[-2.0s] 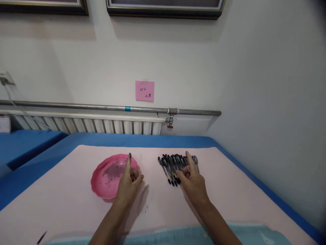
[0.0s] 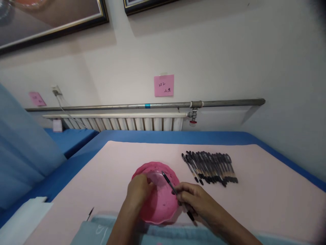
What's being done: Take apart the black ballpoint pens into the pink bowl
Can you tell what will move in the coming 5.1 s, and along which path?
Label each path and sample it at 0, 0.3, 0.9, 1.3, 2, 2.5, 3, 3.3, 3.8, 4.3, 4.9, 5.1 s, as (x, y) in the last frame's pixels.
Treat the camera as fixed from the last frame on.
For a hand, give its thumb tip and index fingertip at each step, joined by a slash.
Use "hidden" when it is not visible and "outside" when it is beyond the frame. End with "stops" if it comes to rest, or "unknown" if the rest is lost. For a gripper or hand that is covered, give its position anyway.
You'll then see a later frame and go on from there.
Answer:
black ballpoint pen: (178, 197) (178, 193) (177, 192) (175, 196) (173, 199) (174, 201) (173, 199) (173, 202) (179, 196) (176, 196) (174, 199) (175, 196)
black rubber pen grip: (167, 178) (168, 175) (167, 173) (166, 177) (164, 177) (165, 177) (164, 178) (163, 181) (168, 177) (168, 176) (148, 163) (151, 171)
black pen end cap: (191, 216) (191, 213) (188, 214) (186, 221) (183, 226) (185, 227) (184, 223) (186, 225) (192, 217) (185, 218) (184, 225) (184, 220)
left hand: (151, 181)/(151, 181) (142, 170)/(140, 168) (162, 166)/(166, 168) (164, 167)/(166, 169) (163, 167)/(165, 169) (163, 167)/(165, 170) (163, 167)/(163, 170) (160, 165)/(158, 170) (149, 163)/(149, 172) (167, 171)/(165, 181) (153, 162)/(148, 171) (155, 171)/(148, 177)
right hand: (179, 197)/(173, 195) (179, 195)/(174, 191) (178, 192)/(172, 191) (175, 199)/(172, 196) (172, 192)/(173, 202) (171, 197)/(175, 200) (172, 200)/(175, 198) (171, 202)/(174, 201) (177, 194)/(181, 196) (174, 192)/(176, 196) (171, 199)/(174, 203) (173, 192)/(175, 196)

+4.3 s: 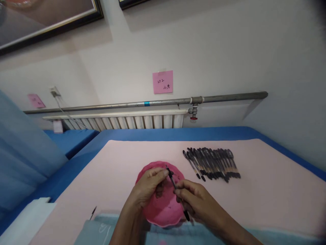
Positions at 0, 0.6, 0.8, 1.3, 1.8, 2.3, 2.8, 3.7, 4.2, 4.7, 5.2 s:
black ballpoint pen: (178, 193) (176, 197) (177, 193) (187, 174) (189, 175) (190, 174) (193, 171) (194, 169) (185, 175) (175, 191) (172, 183)
black rubber pen grip: (170, 174) (149, 162) (152, 169) hidden hidden hidden hidden hidden (164, 192) stops
black pen end cap: (187, 216) (187, 222) (187, 217) (182, 190) (183, 188) (185, 187) (187, 186) (170, 200) (160, 208) stops
pen ink refill: hidden hidden hidden hidden hidden hidden hidden hidden hidden (172, 181) (149, 164)
left hand: (168, 169)/(166, 179) (153, 160)/(149, 169) (156, 169)/(149, 176) (188, 195)/(180, 197) (186, 187)/(185, 201) (188, 186)/(184, 196) (183, 176)/(192, 193) (182, 177)/(189, 193) (172, 177)/(174, 180) (168, 168)/(166, 170) (139, 155)/(137, 159)
right hand: (175, 190)/(178, 193) (173, 197)/(176, 200) (175, 189)/(177, 194) (184, 171)/(188, 176) (185, 171)/(190, 175) (187, 171)/(189, 174) (191, 168)/(189, 167) (191, 168)/(192, 167) (183, 175)/(184, 179) (175, 193)/(176, 197) (184, 198)/(182, 203)

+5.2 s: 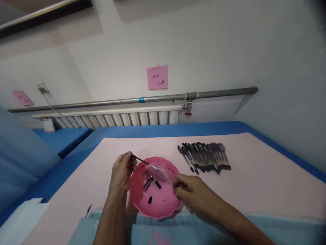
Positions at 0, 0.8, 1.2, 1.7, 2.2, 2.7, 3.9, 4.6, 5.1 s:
black ballpoint pen: (166, 177) (154, 188) stops
black ballpoint pen: (186, 159) (186, 159) (186, 159) (186, 159) (186, 159) (186, 158) (177, 186) (170, 189) (166, 190)
clear and black pen cap: (180, 150) (180, 150) (180, 150) (180, 150) (180, 150) (181, 151) (150, 175) hidden hidden
black rubber pen grip: hidden hidden hidden hidden hidden hidden (165, 169) (160, 170) (157, 169)
black pen end cap: (192, 170) (192, 170) (192, 170) (192, 170) hidden hidden (189, 203) (182, 212) (177, 213)
pen ink refill: (141, 160) (158, 183) stops
left hand: (134, 151)/(132, 156) (138, 161)/(137, 159) (142, 168)/(144, 168) (149, 173)/(149, 175) (134, 169)/(135, 173) (142, 163)/(142, 160) (150, 177)/(147, 182) (158, 161)/(161, 162) (156, 159)/(155, 163)
right hand: (178, 191)/(175, 195) (177, 179)/(175, 184) (165, 192)/(166, 195) (162, 194)/(161, 196) (182, 174)/(175, 171) (194, 169)/(187, 168) (178, 187)/(178, 188) (173, 192)/(171, 195) (168, 185)/(170, 194)

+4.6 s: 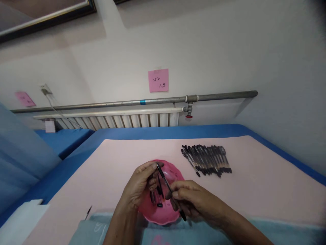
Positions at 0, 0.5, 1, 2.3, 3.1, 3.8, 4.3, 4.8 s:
black ballpoint pen: (171, 191) (168, 192) (170, 192) (177, 195) (173, 199) (177, 198) (174, 193) (182, 171)
black rubber pen grip: (161, 172) (158, 171) (160, 171) (168, 173) (165, 175) (147, 169) hidden hidden
black pen end cap: (183, 215) (178, 216) (182, 217) (187, 219) (180, 223) (189, 221) (181, 216) (176, 183)
left hand: (159, 163)/(162, 165) (157, 161)/(156, 165) (157, 161)/(157, 166) (154, 170)/(152, 176) (167, 172)/(170, 175) (151, 163)/(144, 173) (172, 179)/(171, 181) (178, 186)/(172, 184)
right hand: (174, 195)/(172, 198) (169, 187)/(171, 197) (165, 195)/(170, 198) (173, 196)/(179, 192) (169, 200)/(168, 200) (174, 203)/(177, 202) (169, 193)/(174, 195) (178, 170)/(182, 174)

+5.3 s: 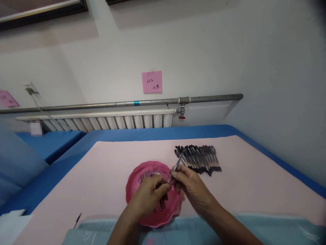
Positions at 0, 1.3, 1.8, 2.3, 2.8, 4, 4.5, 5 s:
black ballpoint pen: (175, 171) (169, 177) (159, 194) (163, 185) (158, 191) (158, 191) (158, 191) hidden
black ballpoint pen: (182, 161) (182, 161) (182, 161) (182, 161) (182, 162) (157, 191) (165, 185) (161, 191)
clear and black pen cap: (177, 154) (177, 154) (177, 154) (177, 154) (177, 153) (136, 162) hidden hidden
black rubber pen grip: hidden hidden hidden hidden hidden (148, 177) (156, 169) (153, 172)
pen ink refill: hidden (169, 170) (155, 182) (146, 188) hidden hidden hidden hidden
right hand: (170, 171)/(172, 175) (166, 181)/(168, 185) (161, 206)/(160, 206) (164, 194)/(158, 179) (186, 169)/(183, 171) (165, 199)/(164, 200) (167, 190)/(168, 192) (165, 195)/(165, 197)

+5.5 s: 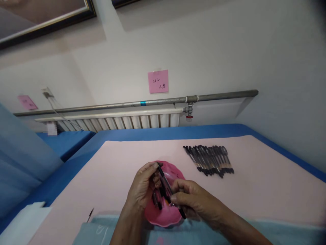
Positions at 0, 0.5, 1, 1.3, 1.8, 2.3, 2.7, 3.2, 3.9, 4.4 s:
black ballpoint pen: (171, 191) (170, 188) (171, 190) (170, 191) (170, 196) (173, 192) (171, 193) (173, 193) (180, 174) (182, 173)
black rubber pen grip: (160, 171) (159, 170) (159, 170) (159, 170) (159, 178) (163, 172) (162, 172) (143, 164) hidden hidden
left hand: (159, 163)/(159, 165) (158, 162)/(159, 164) (157, 162)/(158, 163) (158, 162)/(159, 164) (155, 161)/(152, 166) (157, 166)/(154, 172) (166, 168)/(161, 176) (147, 161)/(145, 170) (179, 193)/(175, 192) (178, 187)/(178, 196)
right hand: (170, 196)/(175, 196) (170, 188)/(168, 194) (170, 191)/(171, 193) (169, 190)/(170, 196) (170, 202)/(175, 198) (172, 195)/(175, 194) (169, 195)/(172, 196) (173, 195)/(175, 197) (176, 174)/(179, 179) (178, 173)/(180, 177)

